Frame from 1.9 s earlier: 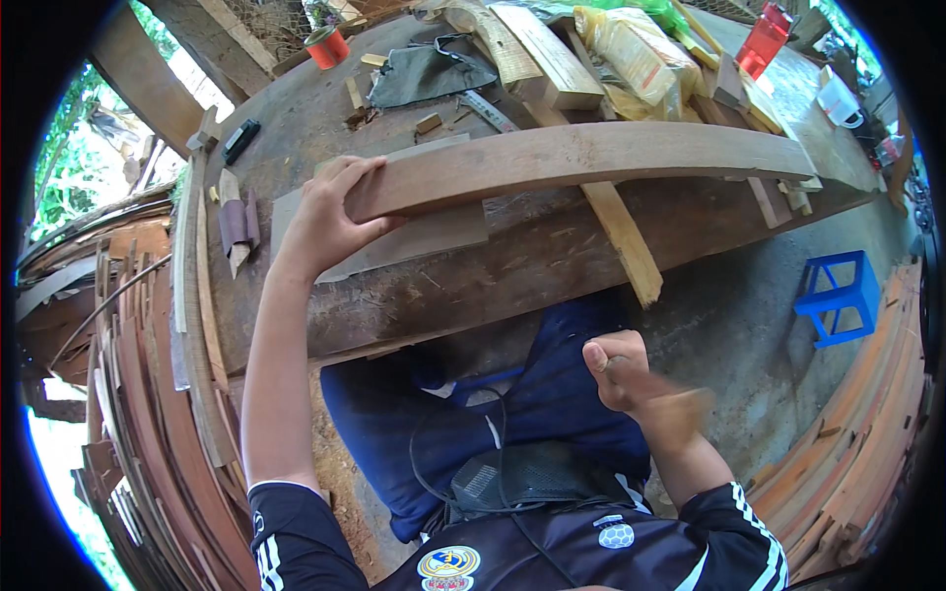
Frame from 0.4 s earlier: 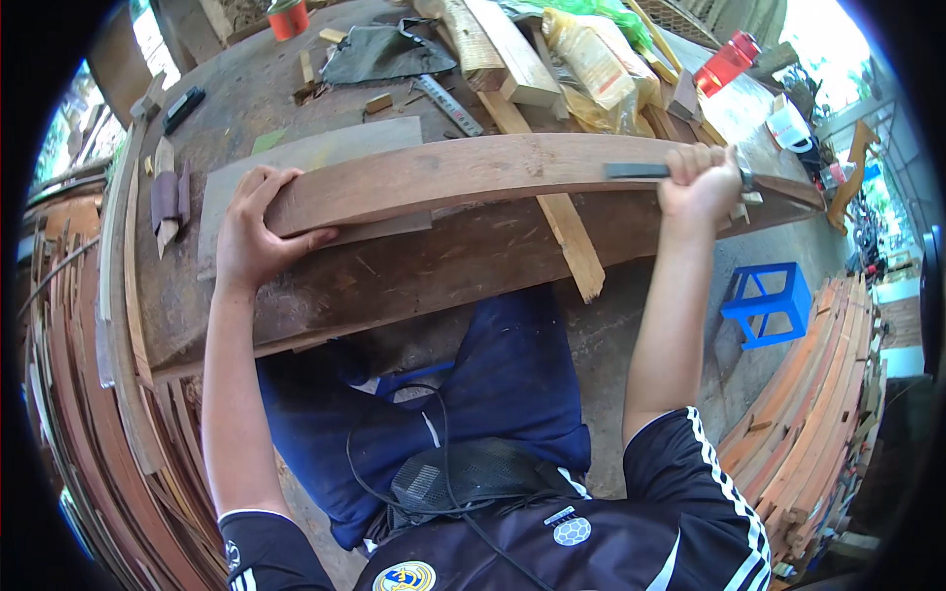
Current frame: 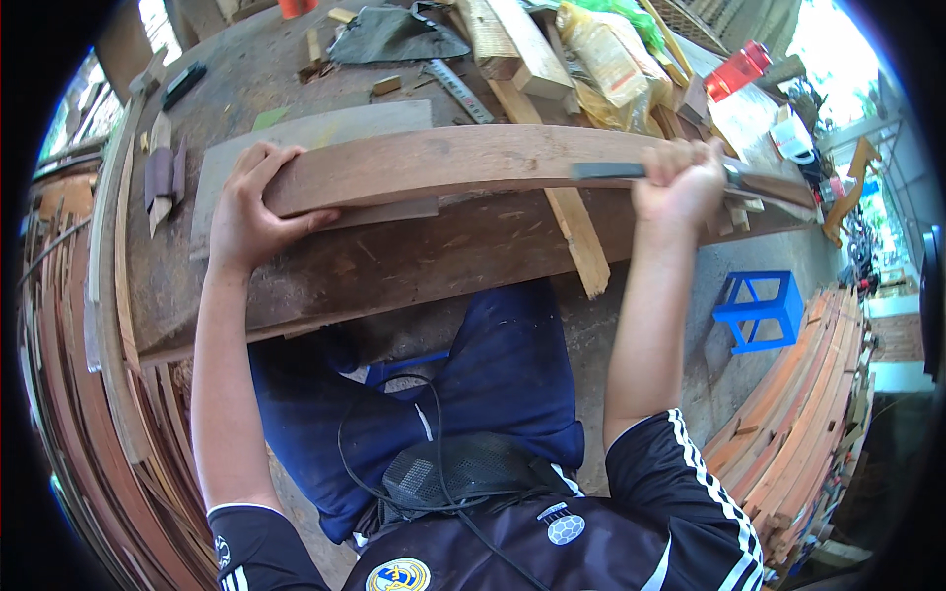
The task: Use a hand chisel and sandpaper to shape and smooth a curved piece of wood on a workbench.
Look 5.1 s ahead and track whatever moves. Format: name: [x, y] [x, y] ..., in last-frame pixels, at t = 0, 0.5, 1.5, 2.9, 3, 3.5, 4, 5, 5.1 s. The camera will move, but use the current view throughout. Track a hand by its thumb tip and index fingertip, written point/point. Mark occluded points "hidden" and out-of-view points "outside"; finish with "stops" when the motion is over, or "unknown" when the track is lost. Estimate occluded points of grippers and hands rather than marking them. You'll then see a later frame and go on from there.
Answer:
hand chisel with wooden handle: [707, 176] [705, 176] [668, 151] [725, 181] [675, 150] [716, 179] [742, 177] [659, 103] [713, 135]
left hand: [331, 213]/[300, 155] [334, 211]/[302, 151] [335, 211]/[305, 153] [331, 204]/[306, 144] [329, 208]/[303, 148] [332, 203]/[303, 144] [338, 200]/[307, 139] [326, 205]/[297, 146] [332, 197]/[305, 136]
right hand: [720, 142]/[698, 163] [722, 145]/[695, 168] [684, 116]/[656, 142] [731, 153]/[712, 170] [685, 118]/[654, 136] [726, 146]/[702, 162] [744, 150]/[733, 165] [649, 65]/[631, 84] [711, 103]/[701, 118]

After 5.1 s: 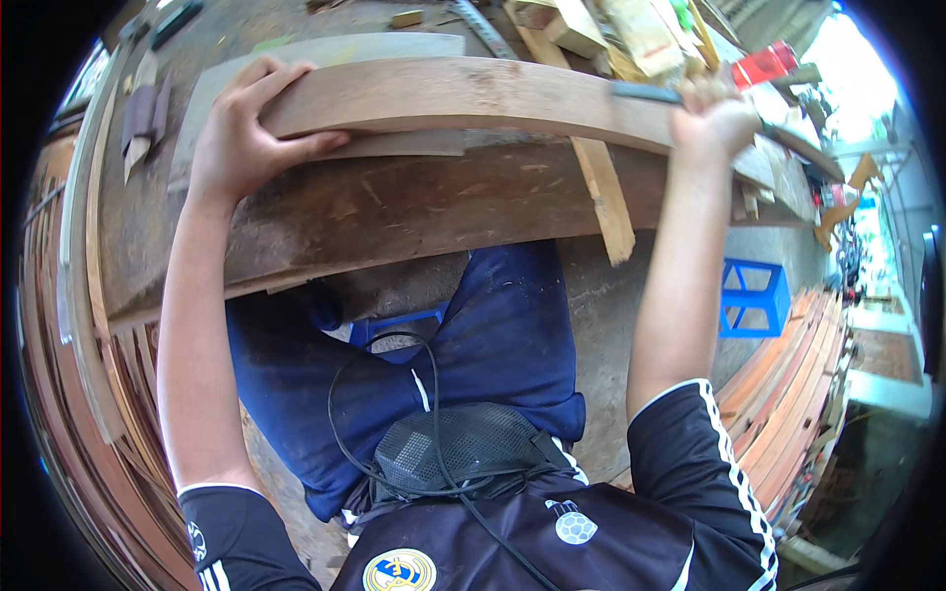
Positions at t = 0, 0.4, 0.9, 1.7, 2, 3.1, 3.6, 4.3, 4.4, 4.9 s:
hand chisel with wooden handle: [739, 115] [633, 45] [732, 111] [721, 140] [634, 102] [576, 81] [716, 146] [604, 56] [576, 37] [568, 33]
left hand: [331, 138]/[304, 70] [334, 143]/[306, 76] [335, 144]/[303, 75] [348, 134]/[313, 65] [340, 145]/[310, 73] [302, 155]/[290, 81] [313, 153]/[302, 79] [303, 157]/[291, 85] [301, 163]/[288, 88] [310, 152]/[292, 81]
right hand: [740, 84]/[730, 97] [635, 14]/[601, 32] [740, 79]/[718, 91] [740, 110]/[719, 133] [653, 65]/[617, 89] [599, 41]/[542, 69] [738, 120]/[709, 136] [613, 21]/[574, 50] [584, 1]/[541, 27] outside/[534, 17]

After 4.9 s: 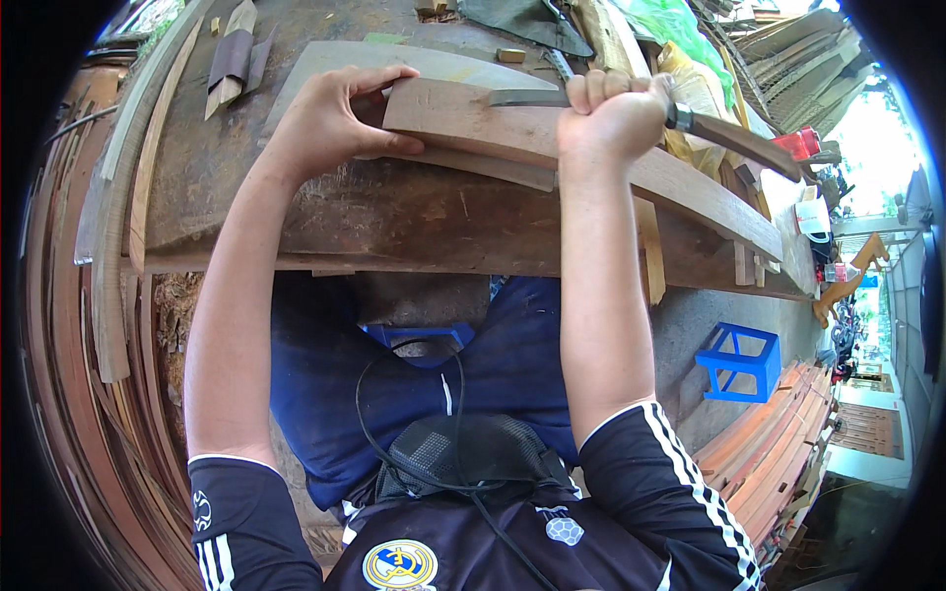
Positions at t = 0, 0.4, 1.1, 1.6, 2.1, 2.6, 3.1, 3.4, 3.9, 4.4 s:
hand chisel with wooden handle: [656, 112] [726, 166] [734, 209] [724, 192] [691, 167] [649, 140] [624, 93] [717, 172] [705, 148] [679, 121]
left hand: [418, 147]/[414, 75] [419, 141]/[422, 64] [419, 143]/[426, 61] [408, 135]/[414, 33] [407, 137]/[396, 34] [399, 143]/[394, 43] [398, 146]/[398, 45] [411, 139]/[412, 39] [415, 138]/[411, 44] [394, 166]/[387, 126]
right hand: [670, 83]/[636, 92] [736, 140]/[718, 160] [754, 185]/[730, 203] [746, 168]/[719, 181] [715, 142]/[686, 167] [669, 106]/[637, 135] [643, 66]/[597, 90] [727, 139]/[706, 161] [707, 114]/[687, 131] [693, 92]/[665, 113]

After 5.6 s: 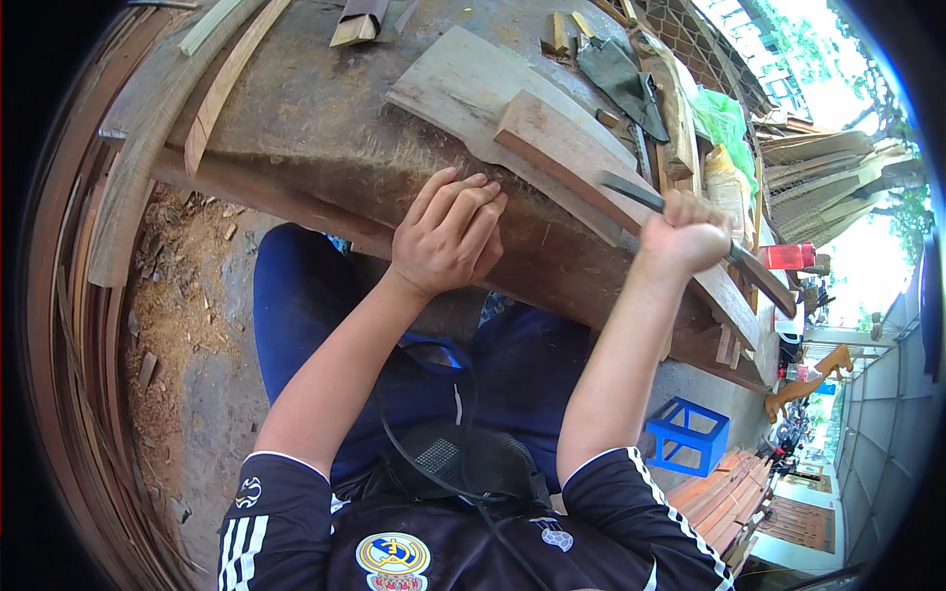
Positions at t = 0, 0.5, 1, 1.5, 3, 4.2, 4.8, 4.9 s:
hand chisel with wooden handle: [712, 238] [696, 195] [651, 151] [637, 125] [726, 272] [699, 255] [722, 275] [727, 261]
left hand: [490, 220]/[502, 198] [483, 222]/[494, 198] [482, 224]/[493, 197] [488, 227]/[498, 201] [470, 215]/[485, 202] [528, 170]/[549, 98] [531, 172]/[545, 104] [529, 170]/[541, 102]
right hand: [734, 220]/[710, 227] [717, 179]/[685, 184] [670, 128]/[634, 139] [656, 105]/[619, 115] [744, 253]/[726, 262] [716, 235]/[690, 235] [741, 265]/[721, 266] [742, 245]/[719, 245]

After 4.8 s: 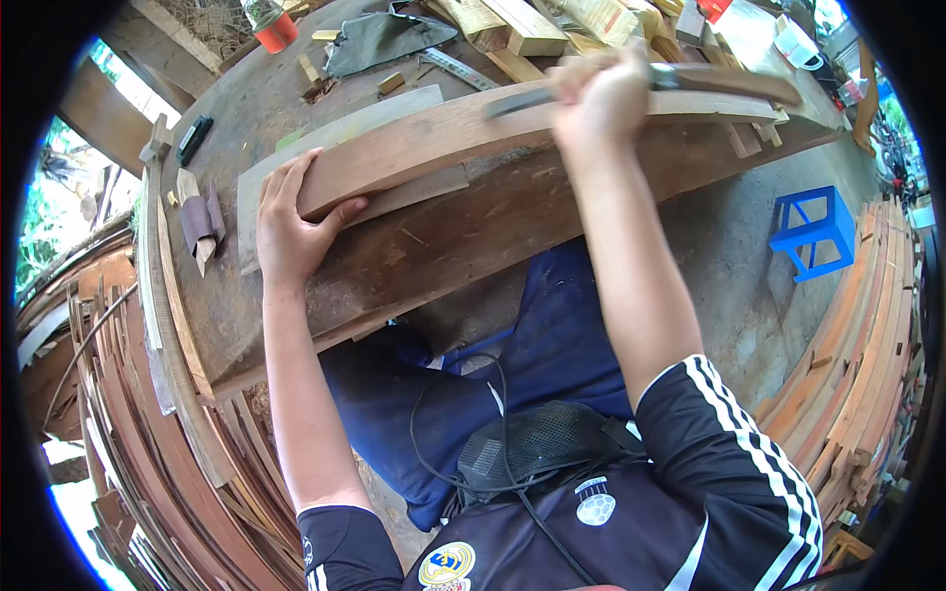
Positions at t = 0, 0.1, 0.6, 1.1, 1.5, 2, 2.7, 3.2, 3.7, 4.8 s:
hand chisel with wooden handle: [645, 78] [625, 62] [591, 65] [655, 70] [700, 86] [686, 94] [677, 97] [694, 101] [708, 127] [620, 121]
left hand: [366, 200]/[321, 150] [364, 201]/[318, 152] [373, 200]/[326, 151] [378, 197]/[330, 147] [374, 191]/[327, 137] [357, 201]/[306, 151] [362, 201]/[312, 160] [380, 201]/[328, 153] [382, 192]/[329, 146] [350, 208]/[288, 162]
right hand: [656, 46]/[628, 72] [626, 28]/[592, 58] [588, 32]/[556, 65] [661, 41]/[630, 72] [706, 57]/[687, 81] [672, 61]/[659, 82] [671, 61]/[653, 96] [684, 63]/[679, 96] [642, 93]/[650, 103] [538, 131]/[551, 125]

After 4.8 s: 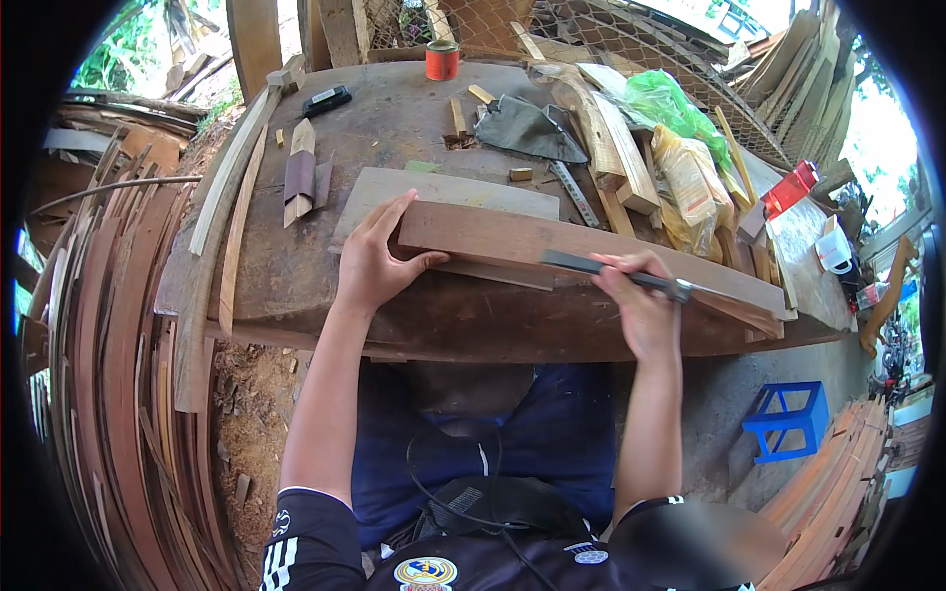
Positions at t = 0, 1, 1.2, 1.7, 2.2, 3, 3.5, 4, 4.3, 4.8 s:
hand chisel with wooden handle: [668, 287] [658, 275] [611, 238] [599, 251] [596, 247] [646, 242] [717, 256] [637, 214] [667, 228] [645, 229]
left hand: [443, 257]/[415, 191] [436, 255]/[404, 183] [436, 257]/[399, 183] [443, 255]/[395, 177] [446, 255]/[396, 176] [415, 247]/[414, 236] [406, 239]/[404, 236] stops
right hand: [610, 272]/[621, 271] [599, 261]/[612, 259] [542, 232]/[553, 229] [535, 239]/[545, 238] [532, 234]/[543, 233] [582, 226]/[589, 225] [668, 242]/[675, 239] [573, 209]/[580, 209] [612, 218]/[621, 216] [585, 219]/[593, 217]

